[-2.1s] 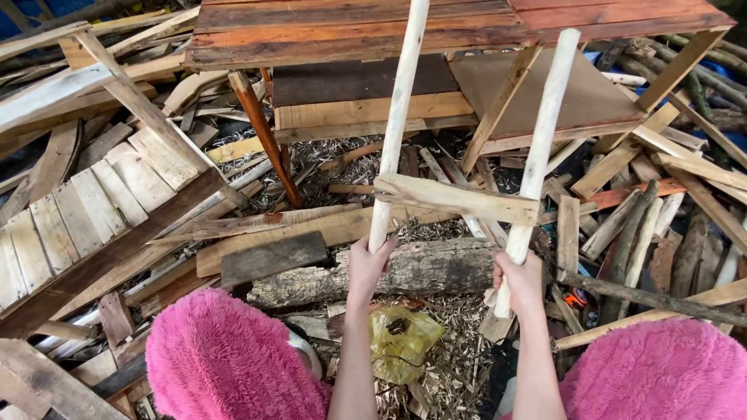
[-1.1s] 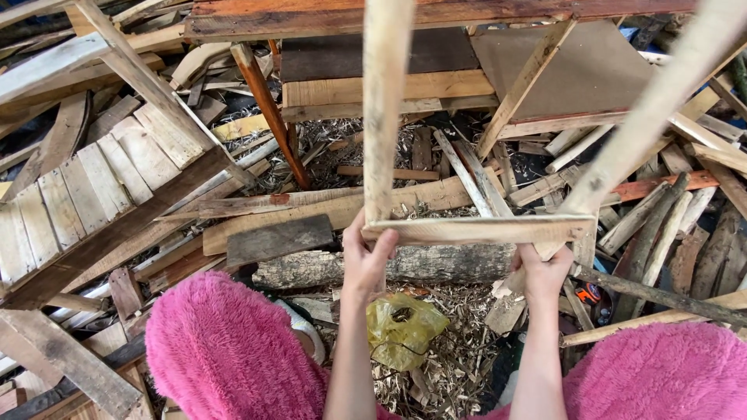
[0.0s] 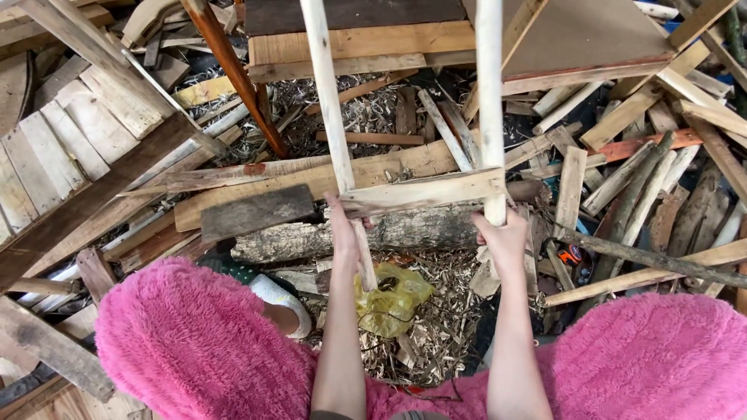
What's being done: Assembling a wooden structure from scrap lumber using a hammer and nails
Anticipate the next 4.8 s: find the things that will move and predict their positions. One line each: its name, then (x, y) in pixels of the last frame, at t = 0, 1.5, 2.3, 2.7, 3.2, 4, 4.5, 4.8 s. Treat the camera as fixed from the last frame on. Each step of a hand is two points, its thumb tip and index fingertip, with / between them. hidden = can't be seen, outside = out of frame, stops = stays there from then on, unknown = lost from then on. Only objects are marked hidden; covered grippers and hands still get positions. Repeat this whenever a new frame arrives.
H-shaped frame of two pale poles and a crosspiece: (423, 192) (426, 194) (551, 190) (540, 204) stops
yellow plastic bag: (391, 300) (391, 300) (391, 300) (385, 295) (381, 280) (392, 303) (384, 309) (384, 309)
left hand: (322, 188)/(358, 200) (307, 197)/(332, 195) (385, 258)/(365, 258) (379, 285)/(357, 278) (364, 238)/(374, 233) (396, 307)/(387, 308) (395, 232)/(390, 221) (393, 252)/(381, 206)
right hand: (474, 213)/(483, 217) (505, 216)/(482, 224) (553, 246)/(527, 236) (391, 270)/(404, 232) (405, 257)/(400, 247) (407, 273)/(411, 267) (419, 272)/(431, 272) (422, 257)/(429, 256)

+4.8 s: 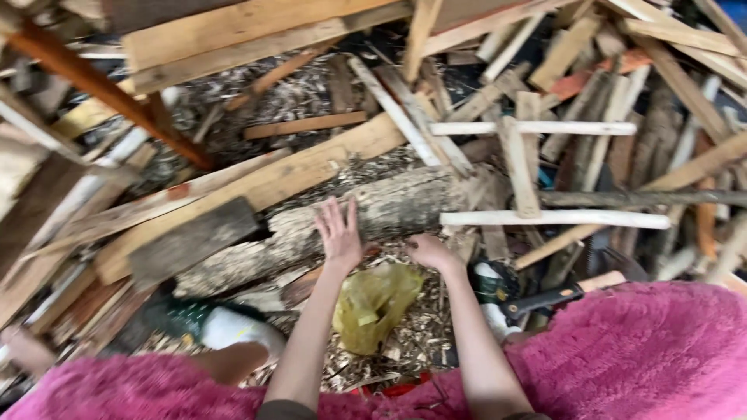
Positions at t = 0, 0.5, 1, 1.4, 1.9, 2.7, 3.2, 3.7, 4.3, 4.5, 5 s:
H-shaped frame of two pale poles and a crosspiece: (518, 167) (518, 167) (518, 167) (513, 166) (557, 156) (486, 144) (448, 182) (454, 203) (446, 203) (413, 197) (387, 215)
left hand: (373, 246)/(350, 198) (368, 251)/(343, 203) (372, 250)/(344, 207) (368, 251)/(342, 205) (367, 254)/(338, 207) (334, 189)/(362, 185) (342, 208)/(337, 214) (340, 211)/(340, 216) (305, 178)/(327, 182) (318, 174)/(310, 176) (324, 196)/(325, 209)
right hand: (405, 247)/(412, 241) (430, 231)/(432, 234) (426, 233)/(431, 227) (459, 217)/(458, 225) (511, 211)/(518, 211) (514, 230)/(520, 230) (570, 219)/(546, 208) (598, 250)/(559, 233) (553, 210)/(544, 212) (489, 193)/(481, 206) (451, 227)/(449, 243)

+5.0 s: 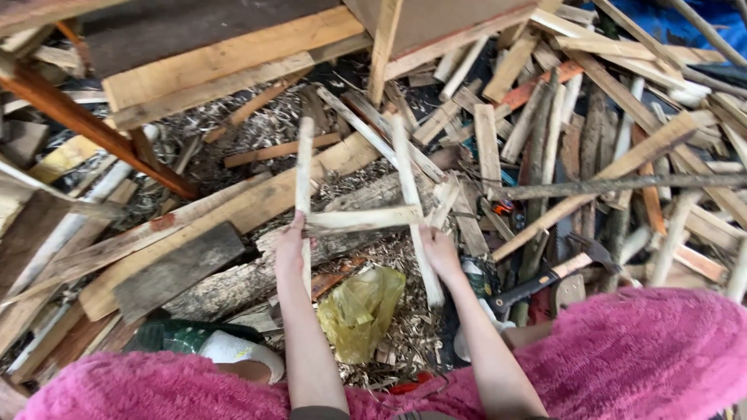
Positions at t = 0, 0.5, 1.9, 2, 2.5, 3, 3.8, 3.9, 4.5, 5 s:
H-shaped frame of two pale poles and a crosspiece: (362, 219) (366, 213) (349, 196) (347, 195) (345, 193) (345, 195) (333, 216) (338, 221) (329, 200) (338, 220)
claw hammer with black grip: (554, 274) (572, 267) (405, 222) (401, 218) (409, 218) (392, 226) (469, 348) stops
left hand: (299, 211)/(302, 224) (300, 211)/(299, 224) (307, 197)/(298, 206) (306, 196)/(298, 204) (306, 192)/(294, 200) (305, 199)/(292, 207) (290, 217)/(287, 218) (292, 219)/(286, 217) (238, 204)/(226, 186) (221, 227)/(206, 187)
right hand: (424, 226)/(425, 242) (515, 263)/(552, 283) (448, 260)/(442, 240) (444, 258)/(440, 238) (447, 257)/(443, 229) (436, 256)/(431, 233) (413, 220)/(418, 210) (412, 208)/(412, 212) (435, 192)/(437, 179) (459, 212)/(463, 194)

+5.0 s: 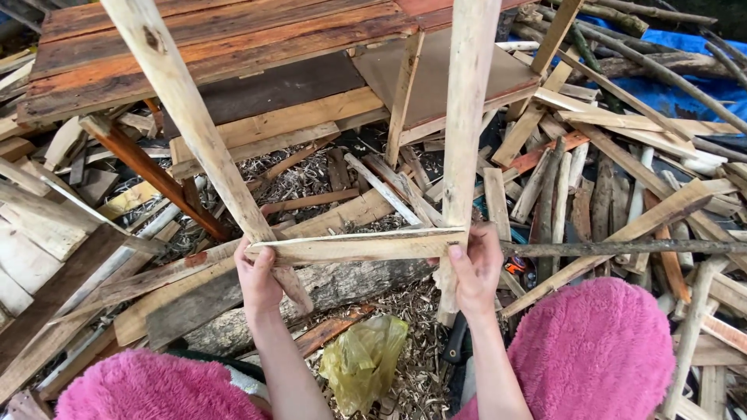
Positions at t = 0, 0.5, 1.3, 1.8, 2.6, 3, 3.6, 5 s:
H-shaped frame of two pale poles and a crosspiece: (356, 246) (379, 238) (414, 235) (389, 237) (381, 242) (425, 212) (425, 212) (512, 221)
left hand: (268, 246)/(260, 217) (296, 224)/(273, 210) (273, 236)/(322, 204) (255, 235)/(306, 215) (265, 234)/(304, 222) (331, 248)/(350, 248) (354, 247)/(352, 242) (366, 304)/(367, 307)
right hand: (452, 245)/(457, 232) (470, 231)/(466, 217) (507, 212)/(487, 220) (474, 209)/(461, 225) (421, 240)/(446, 226) (474, 218)/(488, 220) (467, 242)/(490, 220) (432, 270)/(425, 270)

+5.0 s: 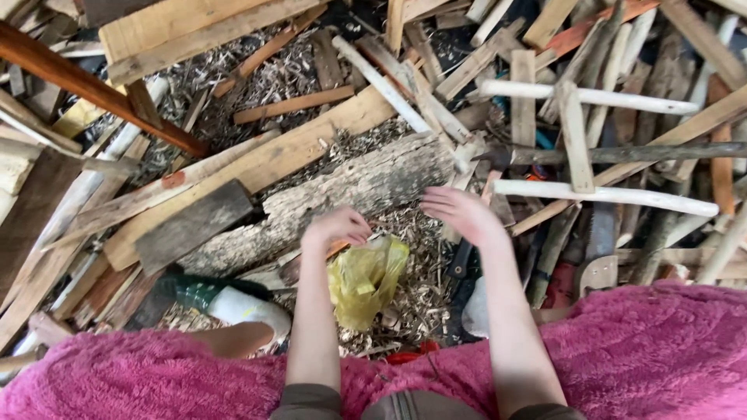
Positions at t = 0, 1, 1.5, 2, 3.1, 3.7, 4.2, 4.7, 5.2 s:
pale wooden rack with slatted shelf: (21, 187) (21, 187) (21, 187) (21, 187) (21, 187) outside outside outside outside
left hand: (367, 231)/(368, 234) (372, 273)/(369, 269) (294, 194)/(294, 191) (272, 200)/(243, 204) outside outside outside outside unknown
right hand: (442, 193)/(434, 193) (382, 258)/(371, 247) (378, 251)/(384, 226) (375, 244)/(384, 200) (414, 207)/(440, 186) (417, 203)/(423, 183) (373, 214)/(378, 189) (140, 293)/(111, 238) (39, 310)/(42, 293)

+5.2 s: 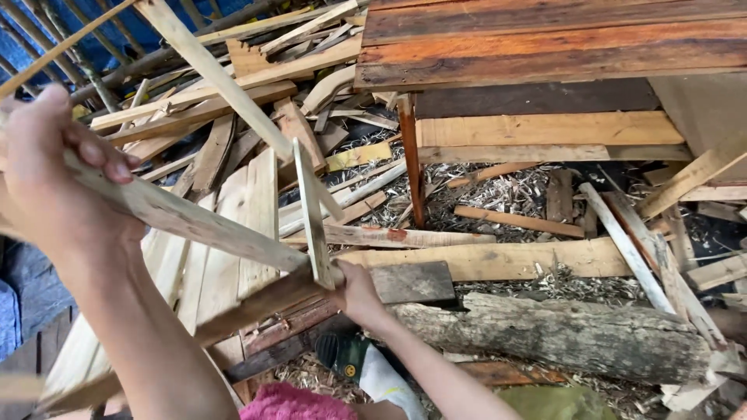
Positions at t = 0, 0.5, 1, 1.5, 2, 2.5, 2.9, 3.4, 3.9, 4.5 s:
pale wooden rack with slatted shelf: (193, 268) (297, 291) (488, 294) (562, 254) (505, 277) (538, 296) (538, 294) (588, 269) (564, 261) (562, 282)
left hand: (47, 101)/(62, 141) (192, 142)/(216, 179) outside outside outside (343, 278)/(323, 245) (326, 315)/(350, 251) (378, 208)/(385, 151) (344, 239)/(358, 178) (361, 255)/(335, 219)
right hand: (319, 288)/(321, 275) (401, 339)/(410, 335) (569, 337)/(566, 325) (666, 341)/(679, 323) (650, 359)/(660, 356) (648, 358)/(654, 356) (671, 353)/(670, 349) (706, 332)/(707, 329) (708, 307)/(713, 299) (657, 361)/(672, 355)

